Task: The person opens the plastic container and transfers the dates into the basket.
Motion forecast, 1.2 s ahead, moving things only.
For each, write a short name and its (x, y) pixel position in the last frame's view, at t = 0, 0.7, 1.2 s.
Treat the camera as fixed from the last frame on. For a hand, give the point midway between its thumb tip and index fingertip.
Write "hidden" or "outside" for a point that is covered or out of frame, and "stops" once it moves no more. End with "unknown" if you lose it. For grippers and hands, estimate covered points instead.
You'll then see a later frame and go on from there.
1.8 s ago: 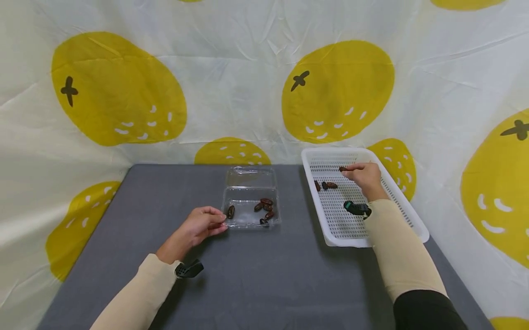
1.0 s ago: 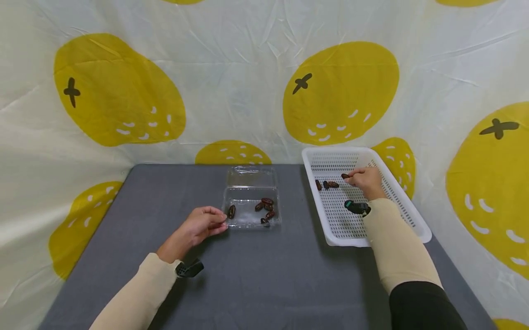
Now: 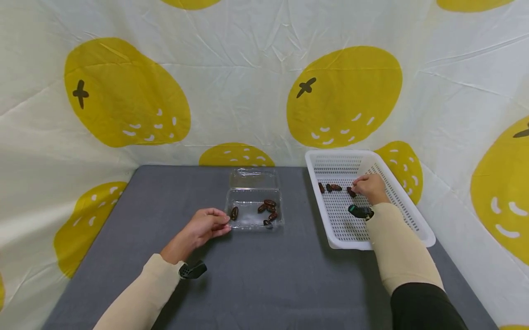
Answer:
right hand: (360, 186) (336, 171) (312, 165)

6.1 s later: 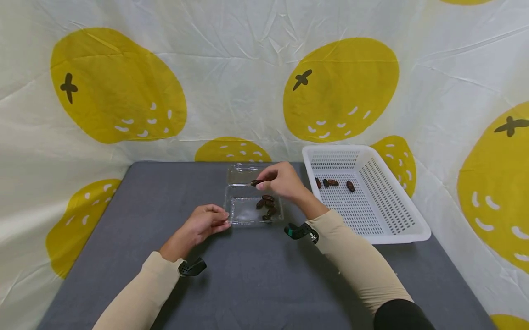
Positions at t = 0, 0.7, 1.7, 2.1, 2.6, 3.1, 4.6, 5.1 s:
dark brown date: (256, 182) (280, 176) (309, 174) (318, 172) (325, 174) (327, 174) (323, 181) (325, 186)
right hand: (262, 185) (285, 179) (316, 176) (325, 175) (333, 176) (334, 176) (332, 184) (334, 189)

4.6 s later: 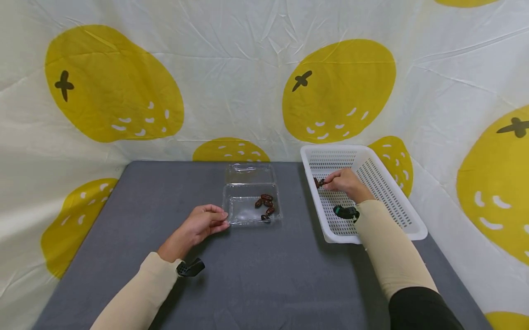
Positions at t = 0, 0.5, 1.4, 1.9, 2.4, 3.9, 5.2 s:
dark brown date: (259, 203) (259, 203) (259, 203) (259, 203) (259, 203) (251, 200) (296, 177)
right hand: (330, 185) (332, 191) (308, 169) (271, 188) (260, 200) (257, 201) (301, 177)

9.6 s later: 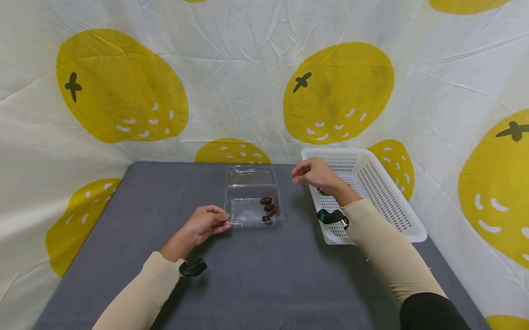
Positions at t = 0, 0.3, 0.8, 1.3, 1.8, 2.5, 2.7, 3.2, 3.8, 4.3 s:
dark brown date: (266, 218) (266, 218) (266, 218) hidden hidden (264, 206) (270, 202) (291, 195) (317, 191) (328, 194)
right hand: (298, 180) (280, 194) (269, 211) (268, 216) (270, 216) (267, 206) (274, 200) (295, 192) (321, 188) (332, 189)

